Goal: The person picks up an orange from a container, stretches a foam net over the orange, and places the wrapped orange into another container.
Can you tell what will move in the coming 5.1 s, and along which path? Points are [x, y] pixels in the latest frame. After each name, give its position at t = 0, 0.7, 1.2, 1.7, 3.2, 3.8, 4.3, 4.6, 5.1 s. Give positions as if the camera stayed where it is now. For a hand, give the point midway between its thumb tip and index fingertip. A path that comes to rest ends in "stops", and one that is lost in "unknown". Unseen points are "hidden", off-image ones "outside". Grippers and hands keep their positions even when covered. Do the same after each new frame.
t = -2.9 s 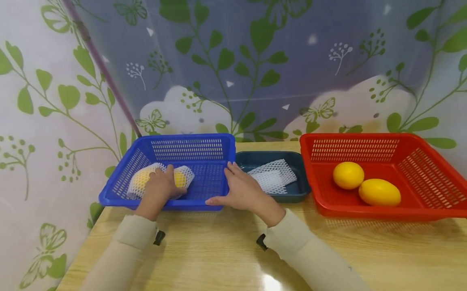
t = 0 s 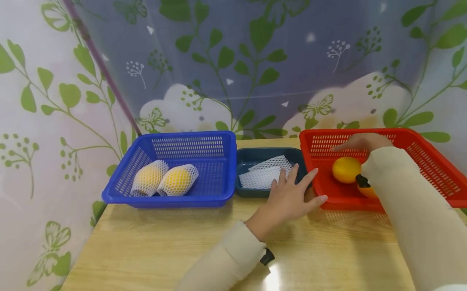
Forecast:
orange: [347, 170] [345, 170] [345, 171] hidden [294, 182] [277, 197] [273, 206] [271, 210] [268, 221]
right hand: [335, 147] [338, 159] [337, 161] unknown

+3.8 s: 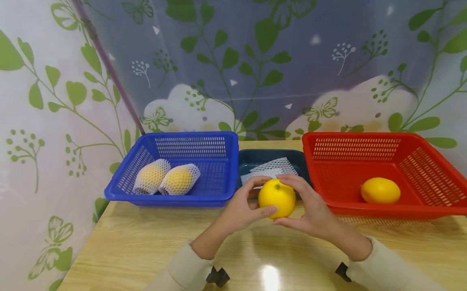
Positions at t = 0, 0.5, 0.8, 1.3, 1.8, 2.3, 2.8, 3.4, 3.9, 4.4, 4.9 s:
orange: [277, 199] [274, 207] [271, 212] [268, 223] [268, 228] [269, 231] [270, 233] stops
left hand: [273, 191] [270, 198] [267, 204] [265, 214] [265, 221] [266, 224] [268, 225] stops
right hand: [276, 197] [274, 200] [271, 206] [267, 216] [267, 222] [268, 225] [275, 198] [266, 165] [265, 179] [265, 181] [265, 172]

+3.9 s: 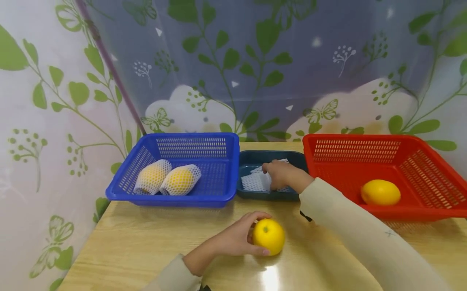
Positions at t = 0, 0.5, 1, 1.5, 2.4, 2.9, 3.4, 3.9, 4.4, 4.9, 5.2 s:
white foam net sleeve: [259, 182] [258, 182] [258, 177] [258, 159] [260, 203] [261, 208] [259, 221] [261, 222] [272, 214] [270, 222] [270, 226]
left hand: [269, 228] [268, 229] [269, 229] [267, 227] [241, 180] [240, 186] [246, 190] [249, 191] [255, 204] [257, 219] [255, 223]
right hand: [265, 180] [265, 183] [265, 174] [268, 163] [261, 199] [263, 198] [260, 185] [266, 195] [276, 204] [276, 211] [280, 217]

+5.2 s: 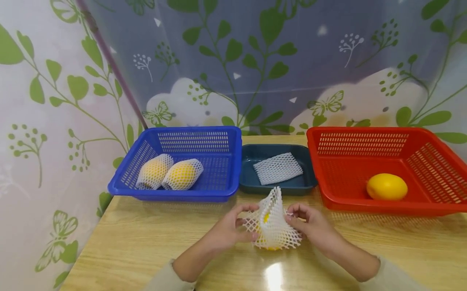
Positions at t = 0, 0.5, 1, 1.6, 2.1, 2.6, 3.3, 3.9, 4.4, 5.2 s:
orange: [272, 232] [272, 232] [273, 233] [272, 232] [274, 216] [273, 186] [271, 178] [271, 175] [276, 173] [271, 173]
white foam net sleeve: [273, 221] [272, 228] [273, 226] [272, 226] [274, 209] [273, 177] [271, 169] [272, 170] [276, 167] [272, 174]
left hand: [257, 217] [257, 223] [258, 217] [259, 216] [261, 200] [257, 171] [255, 164] [253, 164] [256, 166] [252, 161]
right hand: [283, 212] [285, 218] [283, 214] [279, 218] [282, 201] [279, 171] [278, 162] [280, 162] [284, 157] [281, 164]

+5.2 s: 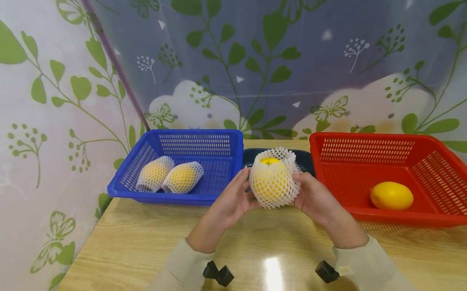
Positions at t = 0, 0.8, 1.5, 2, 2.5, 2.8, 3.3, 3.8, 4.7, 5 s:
orange: [272, 179] [270, 180] [276, 183] [275, 186] [269, 189] [266, 194] [269, 205] [271, 212] [273, 214] [275, 218]
white foam net sleeve: [274, 179] [271, 179] [276, 182] [276, 188] [270, 191] [267, 195] [269, 206] [271, 212] [273, 214] [275, 217]
left hand: [253, 166] [252, 170] [254, 173] [257, 171] [263, 180] [259, 182] [260, 192] [261, 198] [263, 200] [265, 203]
right hand: [282, 169] [280, 166] [283, 167] [283, 174] [278, 178] [279, 185] [281, 185] [275, 197] [280, 200] [280, 205]

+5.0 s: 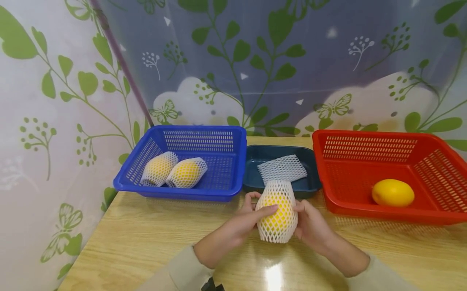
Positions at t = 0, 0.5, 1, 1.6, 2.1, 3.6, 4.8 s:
orange: [277, 213] [277, 208] [273, 207] [269, 199] [236, 171] [217, 173] [215, 173]
white foam net sleeve: [277, 212] [277, 208] [273, 207] [269, 199] [236, 170] [220, 172] [219, 172]
left hand: [268, 198] [266, 196] [264, 195] [263, 189] [231, 163] [220, 169] [222, 163]
right hand: [283, 200] [283, 194] [279, 193] [277, 186] [267, 169] [230, 175] [230, 175]

